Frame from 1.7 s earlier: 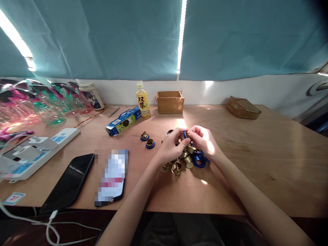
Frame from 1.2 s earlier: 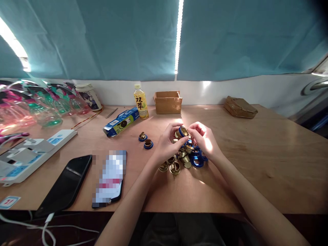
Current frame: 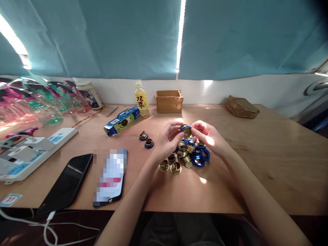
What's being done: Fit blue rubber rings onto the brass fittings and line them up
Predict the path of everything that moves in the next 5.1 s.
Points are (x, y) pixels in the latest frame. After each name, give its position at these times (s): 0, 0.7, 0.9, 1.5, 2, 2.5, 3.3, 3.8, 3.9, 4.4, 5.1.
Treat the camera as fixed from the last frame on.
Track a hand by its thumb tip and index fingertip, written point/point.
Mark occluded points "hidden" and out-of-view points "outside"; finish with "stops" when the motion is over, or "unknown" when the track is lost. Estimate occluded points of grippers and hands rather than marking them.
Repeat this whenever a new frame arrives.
brass fitting with blue ring: (186, 131) (182, 131) (182, 132) (185, 134) (181, 127) (178, 128) (168, 123) (164, 125) (164, 125) (168, 127) (173, 129)
left hand: (186, 134)/(185, 125) (184, 132)/(181, 131) (185, 133)/(182, 132) (186, 129)/(187, 132) (183, 130)/(179, 125) (182, 134)/(174, 121) (165, 118)/(173, 122) (166, 121)/(167, 123) (168, 122)/(168, 124) (173, 125)/(173, 125) (178, 128)/(179, 126)
right hand: (191, 130)/(191, 132) (187, 134)/(188, 132) (188, 135)/(188, 133) (189, 130)/(189, 131) (189, 133)/(188, 131) (191, 134)/(188, 129) (198, 129)/(196, 129) (192, 130)/(195, 130) (191, 131)/(194, 130) (193, 130)/(195, 132) (191, 130)/(193, 132)

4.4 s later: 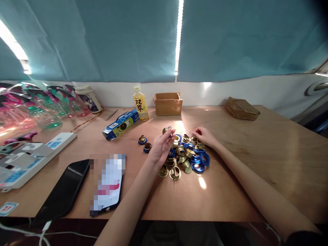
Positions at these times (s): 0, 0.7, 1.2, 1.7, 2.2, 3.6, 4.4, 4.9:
brass fitting with blue ring: (167, 132) (173, 133) (177, 137) (176, 134) (177, 136) (176, 136) (151, 130) (154, 137)
left hand: (172, 130)/(172, 130) (176, 133)/(178, 131) (181, 138)/(180, 131) (173, 131)/(178, 131) (175, 132)/(180, 132) (169, 125)/(182, 133) (158, 128)/(154, 127) (159, 138)/(156, 137)
right hand: (193, 133)/(195, 135) (190, 134)/(193, 136) (193, 136)/(195, 138) (194, 131)/(196, 134) (196, 127)/(200, 131) (198, 127)/(200, 133) (195, 125)/(199, 133) (194, 125)/(198, 133)

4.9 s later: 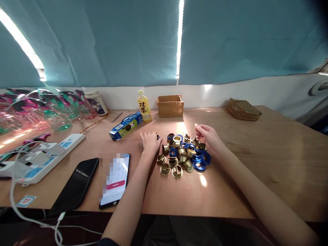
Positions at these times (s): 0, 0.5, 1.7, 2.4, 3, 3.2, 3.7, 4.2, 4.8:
brass fitting: hidden (170, 137) (180, 131) (183, 130) (185, 130) (184, 130) (184, 132) (182, 134) (184, 139)
blue rubber ring: hidden hidden (186, 141) (182, 134) (185, 130) (184, 129) (184, 132) (182, 133) (184, 139)
left hand: (162, 138)/(158, 137) (171, 139)/(176, 135) (176, 131)/(177, 129) (179, 134)/(181, 133) (175, 126)/(178, 125) (181, 130)/(185, 133) (183, 134)/(185, 136) (178, 134)/(180, 139) (183, 137)/(184, 140)
right hand: (194, 125)/(198, 132) (193, 127)/(196, 132) (189, 137)/(189, 132) (184, 139)/(186, 144) (189, 130)/(191, 139) (188, 131)/(189, 139) (189, 135)/(189, 143) (187, 135)/(185, 140) (189, 137)/(188, 142)

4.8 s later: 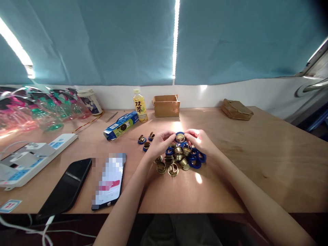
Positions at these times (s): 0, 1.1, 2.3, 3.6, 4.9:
left hand: (179, 135)/(180, 139) (180, 138)/(180, 132) (184, 144)/(180, 131) (188, 145)/(184, 131) (188, 143)/(183, 131)
right hand: (185, 135)/(183, 141) (182, 134)/(179, 137) (187, 129)/(187, 133) stops

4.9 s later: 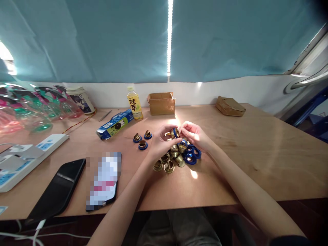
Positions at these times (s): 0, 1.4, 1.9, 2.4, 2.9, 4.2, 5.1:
brass fitting: (175, 133) (172, 132) (174, 136) (174, 134) hidden (153, 138) hidden
brass fitting: hidden hidden hidden hidden hidden (186, 136) (185, 125)
left hand: (183, 140)/(178, 128) (181, 135)/(180, 127) (174, 128)/(179, 132) (174, 128)/(178, 131) (175, 127)/(174, 129) (158, 139)/(155, 136) (161, 129)/(160, 126)
right hand: (181, 130)/(182, 132) (176, 128)/(179, 132) (174, 132)/(179, 138) (175, 131)/(178, 136) (175, 136)/(176, 137) (191, 133)/(185, 132) (187, 123)/(189, 125)

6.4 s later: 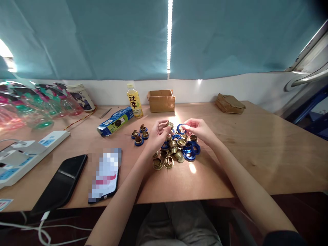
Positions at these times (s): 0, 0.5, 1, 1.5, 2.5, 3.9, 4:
blue rubber ring: (181, 128) (180, 127) (175, 129) (174, 130) (175, 127) stops
left hand: (171, 126)/(168, 123) (172, 124)/(172, 122) (173, 125)/(179, 128) (172, 125)/(180, 127) (174, 125)/(179, 123) stops

